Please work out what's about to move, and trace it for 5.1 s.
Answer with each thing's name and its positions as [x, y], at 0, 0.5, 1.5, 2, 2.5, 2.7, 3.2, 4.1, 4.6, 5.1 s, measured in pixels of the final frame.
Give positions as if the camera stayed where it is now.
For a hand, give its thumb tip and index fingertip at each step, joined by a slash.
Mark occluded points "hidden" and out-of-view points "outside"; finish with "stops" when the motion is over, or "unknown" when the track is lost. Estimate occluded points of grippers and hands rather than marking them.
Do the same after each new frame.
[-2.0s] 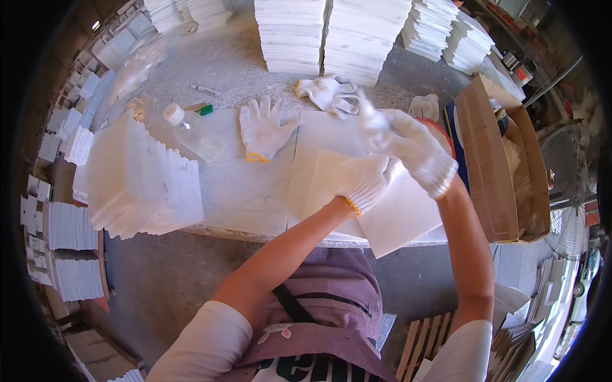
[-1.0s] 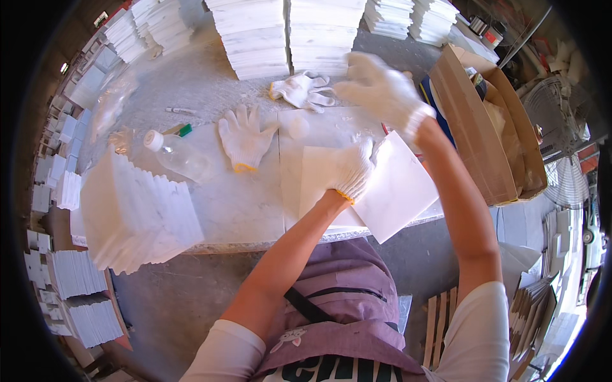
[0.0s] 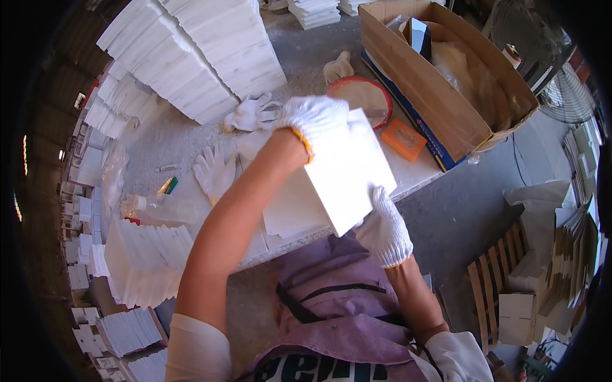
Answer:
white marble tile: [348, 172] [316, 193] stops
flat metal scraper blade: [325, 110] [325, 110] [325, 110] [348, 136] [370, 163] [344, 162] [334, 166] stops
left hand: [348, 123]/[335, 118] [314, 150]/[304, 150] [326, 184]/[320, 167] [329, 184]/[325, 168] [355, 242]/[357, 220] [340, 236]/[336, 211] stops
right hand: [382, 184]/[364, 175] [341, 208]/[330, 207] [341, 139]/[344, 127] [321, 90]/[321, 85] [394, 168]/[397, 164] [369, 160]/[373, 156] [357, 167]/[354, 164] [355, 167]/[349, 164] [357, 174]/[351, 169] [357, 174]/[351, 169]

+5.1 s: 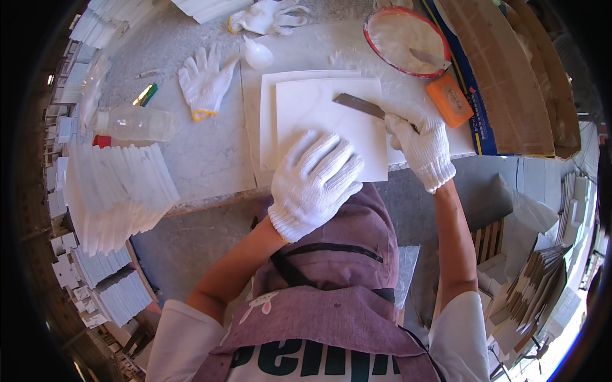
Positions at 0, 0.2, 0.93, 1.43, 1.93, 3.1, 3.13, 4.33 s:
white marble tile: [331, 129] [331, 130] [331, 129] [330, 128] [331, 126] [336, 144] stops
flat metal scraper blade: [361, 104] [361, 109] [356, 119] [352, 111] [451, 148] [395, 128] stops
left hand: [353, 185]/[356, 164] [353, 185]/[356, 164] [353, 184]/[357, 164] [354, 185]/[355, 162] [377, 194]/[379, 149] [363, 130]/[366, 94] stops
right hand: [391, 121]/[382, 111] [390, 128]/[382, 117] [388, 123]/[378, 113] [384, 115]/[375, 106] [444, 188]/[431, 158] [405, 158]/[409, 135] stops

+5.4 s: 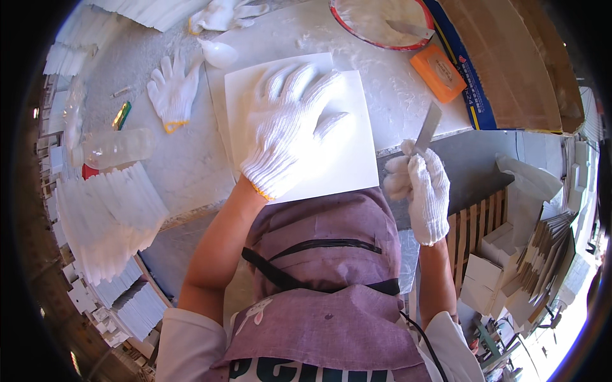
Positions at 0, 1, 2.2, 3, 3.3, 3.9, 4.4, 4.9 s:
white marble tile: [314, 137] [311, 134] [296, 108] [238, 174] [240, 179] [238, 186] [318, 143] [335, 130]
flat metal scraper blade: [428, 128] [371, 181] [449, 106] [341, 75] [329, 77] [275, 77] [366, 28] [392, 43]
short stack of white tiles: [237, 113] [237, 113] [237, 113] [278, 110] [269, 112] [208, 135] stops
red-rimmed bowl of white powder: [382, 18] [382, 18] [382, 18] [382, 18] [382, 18] [382, 18] [382, 11] [385, 40]
left hand: [340, 119]/[335, 80] [340, 110]/[329, 74] [245, 74]/[244, 60] [167, 168]/[169, 146] [162, 177]/[168, 153] [161, 191]/[161, 167] [257, 129]/[258, 117] [283, 115]/[284, 105]
right hand: [416, 157]/[403, 149] [364, 204]/[352, 191] [423, 128]/[409, 115] [349, 105]/[345, 100] [339, 107]/[338, 97] [293, 103]/[289, 93] [389, 45]/[391, 42] [416, 63]/[412, 57]

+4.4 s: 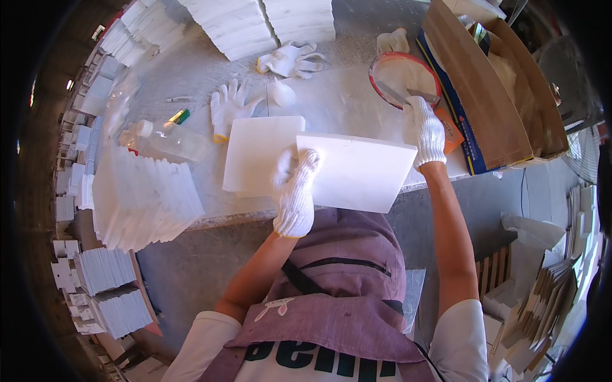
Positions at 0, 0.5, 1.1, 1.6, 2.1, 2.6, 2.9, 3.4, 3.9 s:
white marble tile: [352, 173] [364, 166] [362, 159] [362, 157] [366, 150] [377, 145] stops
flat metal scraper blade: [392, 94] [409, 107] [412, 121] [403, 125] [426, 113] [409, 118] stops
red-rimmed bowl of white powder: [404, 81] [404, 104] stops
left hand: [310, 155]/[311, 147] [329, 150]/[329, 143] [327, 139]/[325, 131] [325, 136]/[324, 135] [337, 122]/[336, 123] [354, 115]/[351, 119] [359, 113]/[351, 122] stops
right hand: [407, 108]/[409, 106] [426, 122]/[424, 118] [432, 135]/[428, 125] [422, 135]/[417, 125] [449, 128]/[444, 117] [433, 129]/[428, 120] [433, 130]/[430, 119] [427, 130]/[426, 119] [427, 130]/[424, 119]

